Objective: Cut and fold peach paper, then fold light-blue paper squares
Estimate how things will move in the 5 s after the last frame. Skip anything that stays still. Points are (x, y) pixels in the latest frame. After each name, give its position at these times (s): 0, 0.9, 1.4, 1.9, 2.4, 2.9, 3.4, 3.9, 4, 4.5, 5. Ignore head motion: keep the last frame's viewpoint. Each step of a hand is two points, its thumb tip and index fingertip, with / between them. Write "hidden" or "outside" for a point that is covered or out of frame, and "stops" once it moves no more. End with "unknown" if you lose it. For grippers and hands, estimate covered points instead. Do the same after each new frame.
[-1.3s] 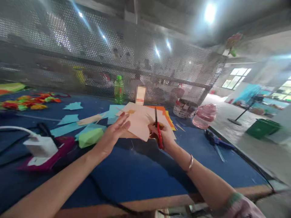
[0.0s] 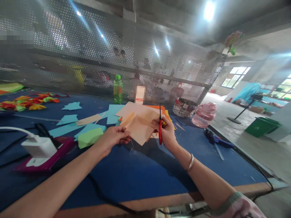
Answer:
red-handled scissors: (161, 126) (163, 125) (160, 127) (159, 128) (159, 128) (156, 130) (155, 132) (150, 134) (150, 135) (154, 132) (155, 130)
large peach paper sheet: (141, 125) (144, 121) (141, 125) (130, 116) (130, 116) (133, 125) (133, 124) (125, 123) (122, 123) (124, 122) (135, 142)
left hand: (132, 133)/(129, 134) (126, 121)/(128, 135) (125, 120)/(131, 120) (126, 122)/(129, 118) (126, 122)/(128, 119) (134, 126)/(133, 125) (138, 129)/(138, 120) (126, 118)/(126, 112) (123, 117)/(124, 112) (118, 114)/(122, 112) (136, 134)/(140, 131)
right hand: (151, 121)/(155, 122) (155, 119)/(155, 119) (150, 122)/(153, 122) (150, 123)/(151, 123) (149, 123)/(151, 125) (146, 124)/(147, 128) (143, 128)/(146, 129) (141, 128)/(139, 136) (141, 127)/(139, 139) (145, 124)/(146, 131) unknown

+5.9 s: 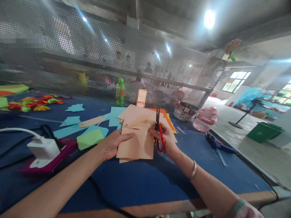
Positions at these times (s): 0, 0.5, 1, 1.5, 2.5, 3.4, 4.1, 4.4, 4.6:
red-handled scissors: (159, 131) (159, 130) (151, 137) (147, 144) stops
large peach paper sheet: (136, 140) (137, 139) (121, 125) (117, 123) (122, 127) (123, 127) (124, 127) (124, 128) (126, 129)
left hand: (139, 134)/(139, 132) (138, 135)/(139, 133) (121, 121)/(122, 118) (115, 116)/(117, 112) (123, 120)/(124, 117) (124, 120)/(124, 117) (124, 120)/(125, 116) (127, 122)/(127, 119) (128, 122)/(129, 120)
right hand: (150, 130)/(153, 129) (149, 129)/(152, 128) (144, 131)/(145, 139) (136, 143)/(144, 147) (135, 144)/(143, 147) (135, 143)/(143, 148) (135, 145)/(145, 149) (136, 144)/(145, 148) (137, 142)/(145, 148)

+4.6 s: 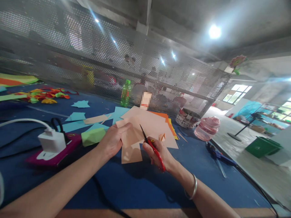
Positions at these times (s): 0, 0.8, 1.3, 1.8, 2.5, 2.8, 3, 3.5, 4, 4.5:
left hand: (135, 123)/(135, 121) (135, 123)/(135, 121) (138, 125)/(137, 124) (139, 126)/(137, 124) (139, 126)/(137, 125) (141, 127)/(140, 126) (140, 128)/(140, 125) (138, 127)/(137, 127) stops
right hand: (141, 144)/(148, 150) (140, 143)/(149, 150) (142, 144)/(149, 151) (141, 142)/(146, 150) (140, 143)/(149, 151) (141, 142)/(150, 151) (141, 141)/(151, 151) (139, 144)/(146, 145) (141, 145)/(149, 145) (142, 142)/(147, 143)

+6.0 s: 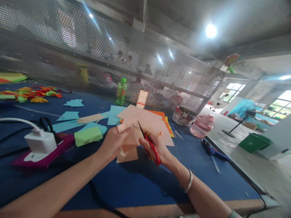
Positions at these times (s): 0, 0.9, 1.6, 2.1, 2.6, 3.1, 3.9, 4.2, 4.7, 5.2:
large peach paper sheet: (133, 131) (134, 134) (134, 134) (135, 136) (136, 136) stops
left hand: (138, 128)/(136, 128) (138, 129)/(136, 128) (138, 130)/(138, 127) (140, 130)/(139, 128) (141, 132)/(141, 129) (141, 132)/(142, 129) (143, 134)/(143, 130) (142, 133)/(143, 130) stops
right hand: (138, 139)/(146, 146) (140, 137)/(146, 145) (139, 138)/(147, 146) (142, 138)/(147, 146) (142, 137)/(149, 146) (142, 136)/(149, 145) (144, 135)/(148, 146) (143, 136)/(148, 145) stops

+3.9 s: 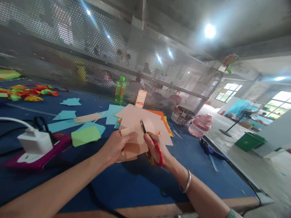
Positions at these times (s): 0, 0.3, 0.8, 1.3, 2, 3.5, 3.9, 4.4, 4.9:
red-handled scissors: (151, 142) (151, 142) (150, 141) (151, 142) (151, 141) (151, 133) (166, 126) (175, 125) (166, 128)
large peach paper sheet: (136, 136) (136, 136) (135, 136) (135, 137) (136, 138) (139, 127) (142, 120) (145, 124) (144, 128)
left hand: (142, 134)/(142, 130) (141, 133)/(142, 130) (140, 134)/(141, 128) (140, 135)/(141, 130) (141, 135)/(142, 131) (136, 141)/(134, 133) (135, 139)/(132, 136) (126, 130)/(126, 127) (136, 127)/(137, 129)
right hand: (143, 135)/(147, 146) (142, 135)/(147, 145) (141, 136)/(147, 144) (141, 137)/(147, 146) (143, 136)/(148, 146) (144, 135)/(150, 129) (155, 126)/(162, 123) (163, 126)/(167, 124) (154, 128)/(159, 128)

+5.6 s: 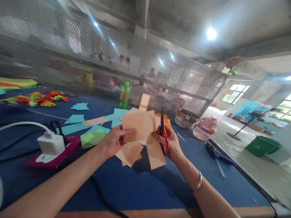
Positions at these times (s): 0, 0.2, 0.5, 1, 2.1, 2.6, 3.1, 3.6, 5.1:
red-handled scissors: (164, 133) (163, 133) (163, 133) (155, 146) stops
large peach paper sheet: (143, 130) (142, 131) (138, 126) (128, 119) (133, 123) (133, 124) (133, 124) (133, 125) (136, 127)
left hand: (136, 130)/(135, 125) (138, 133)/(138, 127) (136, 129)/(135, 124) (128, 121)/(126, 114) (138, 128)/(138, 120) (138, 128)/(138, 122) (139, 129)/(138, 124) (137, 126)/(137, 122) (140, 128)/(139, 125)
right hand: (152, 135)/(158, 131) (151, 135)/(157, 131) (152, 132)/(157, 131) (143, 144)/(151, 147) (141, 145)/(148, 148) (142, 143)/(149, 149) (142, 143)/(150, 151) (141, 144)/(151, 151) (145, 141)/(149, 151)

